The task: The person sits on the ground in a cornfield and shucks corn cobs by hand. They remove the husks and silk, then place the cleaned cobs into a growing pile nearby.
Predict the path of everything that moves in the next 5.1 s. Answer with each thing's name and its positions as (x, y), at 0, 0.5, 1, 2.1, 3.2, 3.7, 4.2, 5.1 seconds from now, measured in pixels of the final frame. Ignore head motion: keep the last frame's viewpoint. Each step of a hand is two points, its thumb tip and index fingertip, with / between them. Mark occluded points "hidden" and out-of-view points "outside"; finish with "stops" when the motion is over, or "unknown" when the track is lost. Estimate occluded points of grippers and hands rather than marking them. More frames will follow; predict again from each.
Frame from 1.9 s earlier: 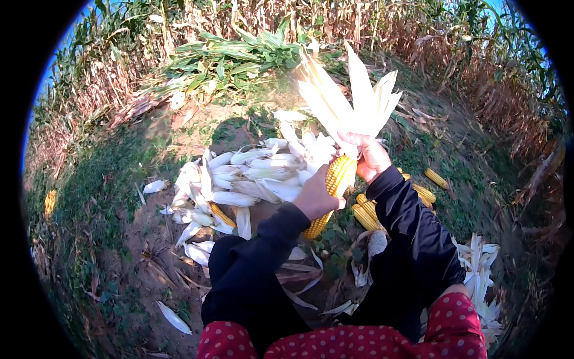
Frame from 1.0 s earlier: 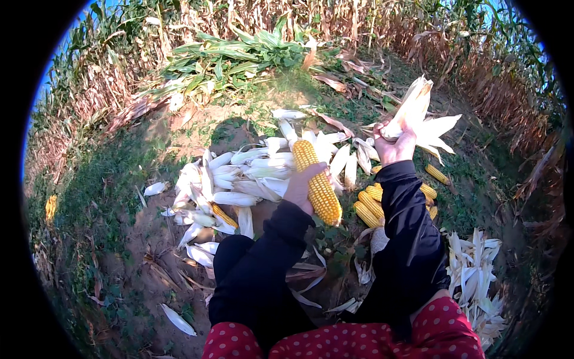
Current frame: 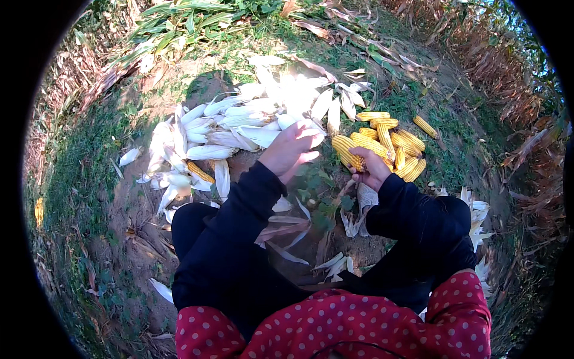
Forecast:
yellow corn cob: (200, 171) (200, 171) (196, 175) (213, 181) (280, 166) (271, 193) (270, 162) (363, 162)
thin strip of corn husk: hidden hidden hidden (223, 174) hidden hidden (327, 148) (399, 69)
left hand: (318, 136)/(316, 122) (184, 124)/(182, 123) (204, 180)/(193, 191) (220, 183)/(224, 181) (276, 153)/(271, 138) (270, 162)/(266, 148) (231, 154)/(239, 152) (362, 195)/(359, 174)
right hand: (352, 151)/(350, 156) (366, 116)/(354, 115) (337, 163)/(328, 157) (331, 151)/(323, 146) (302, 195)/(301, 165) (319, 227)/(320, 219) (331, 156)/(330, 136) (386, 96)/(382, 92)

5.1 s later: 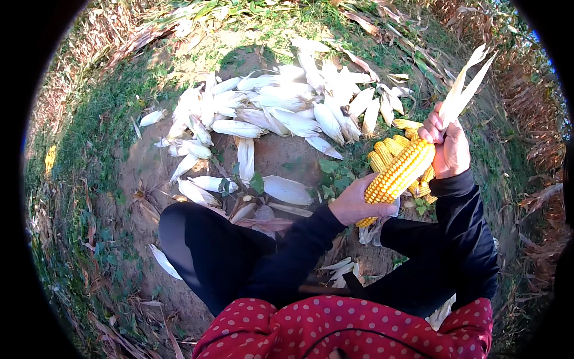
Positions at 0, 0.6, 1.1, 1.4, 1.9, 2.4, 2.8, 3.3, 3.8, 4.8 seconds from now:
yellow corn cob: (398, 174) (358, 189) (383, 163) (383, 163) (383, 163) (383, 163) (383, 163) (383, 163) (383, 163) hidden
thin strip of corn husk: (461, 92) (542, 194) hidden hidden hidden hidden hidden hidden hidden hidden
corn ear in pale husk: (262, 120) (262, 120) (262, 120) (262, 120) (285, 124) (329, 104) (367, 63) (316, 71) (318, 81) (361, 73)
left hand: (396, 211)/(396, 188) (369, 193)/(368, 194) (339, 119)/(330, 103) (250, 121)/(245, 111) (280, 115)/(277, 115) (350, 31)/(350, 32) (356, 223)/(375, 191) (278, 37)/(301, 40) (296, 51)/(298, 53) (370, 122)/(368, 110)
right hand: (442, 116)/(440, 110) (539, 192)/(538, 175) (519, 139)/(514, 128) (491, 130)/(485, 125) (430, 116)/(426, 115) (369, 110)/(334, 136) (392, 84)/(377, 88) (339, 121)/(332, 86) (326, 114)/(323, 97) (380, 74)/(355, 71)

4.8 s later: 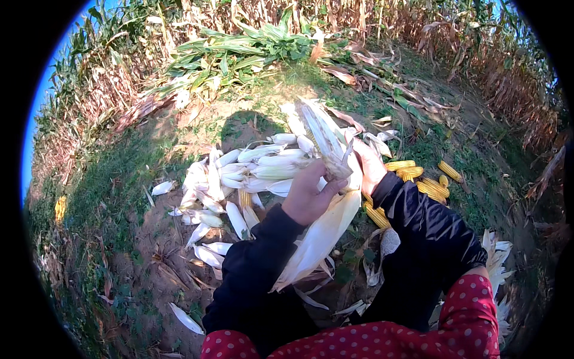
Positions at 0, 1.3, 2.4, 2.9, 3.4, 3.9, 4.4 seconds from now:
corn ear in pale husk: (330, 145) (315, 152) (320, 148) (320, 147) (320, 147) (319, 148) (322, 155)
left hand: (344, 184)/(341, 174) (310, 153)/(312, 147) (316, 158)/(307, 161) (313, 155)/(308, 158) (302, 157)/(301, 157) (303, 158)/(301, 159) (313, 158)/(309, 150)
right hand: (348, 140)/(329, 141) (320, 189)/(315, 162) (321, 186)/(320, 160) (321, 184)/(320, 159) (321, 183)/(322, 160) (322, 182)/(322, 159) (323, 177)/(326, 158)

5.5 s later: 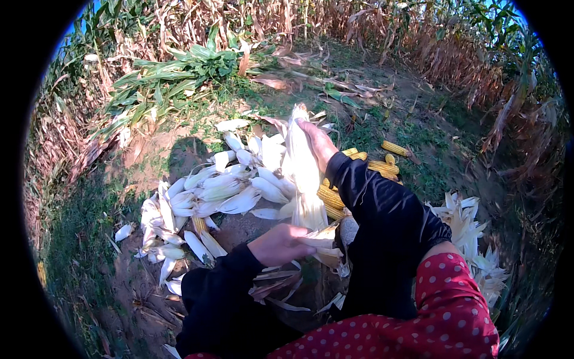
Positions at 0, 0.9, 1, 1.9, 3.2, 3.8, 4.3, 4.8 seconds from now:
corn ear in pale husk: (303, 153) (261, 167) (261, 165) (264, 164) (267, 161) (268, 164) stops
left hand: (312, 254)/(316, 246) (290, 193)/(263, 165) (286, 191)/(260, 165) (283, 194)/(250, 167) (278, 192)/(250, 167) unknown
right hand: (303, 121)/(293, 131) (283, 147)/(270, 148) (280, 149)/(273, 148) (275, 149)/(276, 148) (282, 145)/(281, 142) (281, 146)/(283, 146) (283, 146)/(284, 143) (287, 148)/(287, 145)

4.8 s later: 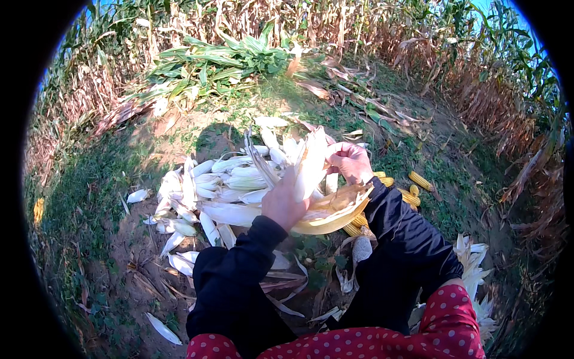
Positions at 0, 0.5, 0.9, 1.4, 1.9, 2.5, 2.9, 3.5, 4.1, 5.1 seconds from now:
corn ear in pale husk: (309, 167) (297, 163) (273, 157) (299, 159) (310, 164) (318, 165) (326, 147) (294, 161) (295, 157) (286, 165)
left hand: (311, 200)/(291, 167) (307, 191)/(287, 164) (281, 176)/(271, 163) (304, 184)/(287, 159) (301, 183)/(296, 175) (292, 177)/(291, 176) (277, 191)/(277, 184) (276, 176)/(277, 167) (292, 173)/(297, 165) (295, 182)/(290, 169)
right hand: (327, 156)/(327, 153) (323, 153)/(325, 152) (312, 203)/(313, 200) (318, 162)/(314, 154) (310, 170)/(310, 163) (315, 166)/(315, 160) (320, 154)/(321, 144) (294, 177)/(306, 156) (306, 161)/(308, 155) (300, 166)/(305, 165)

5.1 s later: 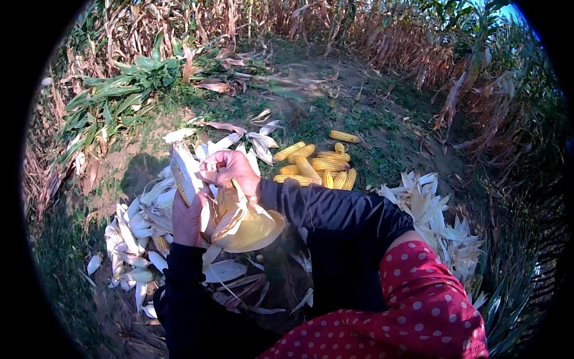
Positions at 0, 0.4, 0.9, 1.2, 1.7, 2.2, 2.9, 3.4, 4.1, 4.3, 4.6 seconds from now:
corn ear in pale husk: (187, 180) (190, 179) (181, 180) (182, 185) (205, 189) (236, 243) (266, 265) (247, 268) (299, 289) (240, 274) (242, 280)
bunch of broad cream corn husks: hidden hidden hidden hidden hidden hidden hidden (299, 306) (289, 321) (286, 300) (310, 247)
left hand: (202, 192)/(195, 180) (206, 190)/(198, 179) (195, 189)/(191, 180) (200, 192)/(193, 181) (223, 197)/(205, 183) (260, 249)/(229, 235) (284, 273)/(272, 255) (249, 272)/(242, 254) (311, 289)/(304, 276) (243, 262)/(234, 258) (236, 263)/(228, 259)
right hand: (200, 175)/(204, 171) (202, 175)/(205, 171) (199, 183)/(203, 179) (201, 177)/(204, 170) (210, 166)/(211, 157) (244, 239)/(240, 229) (280, 257)/(281, 253) (285, 300)/(270, 271) (279, 293)/(275, 285) (277, 292)/(273, 285) (330, 223)/(326, 214)

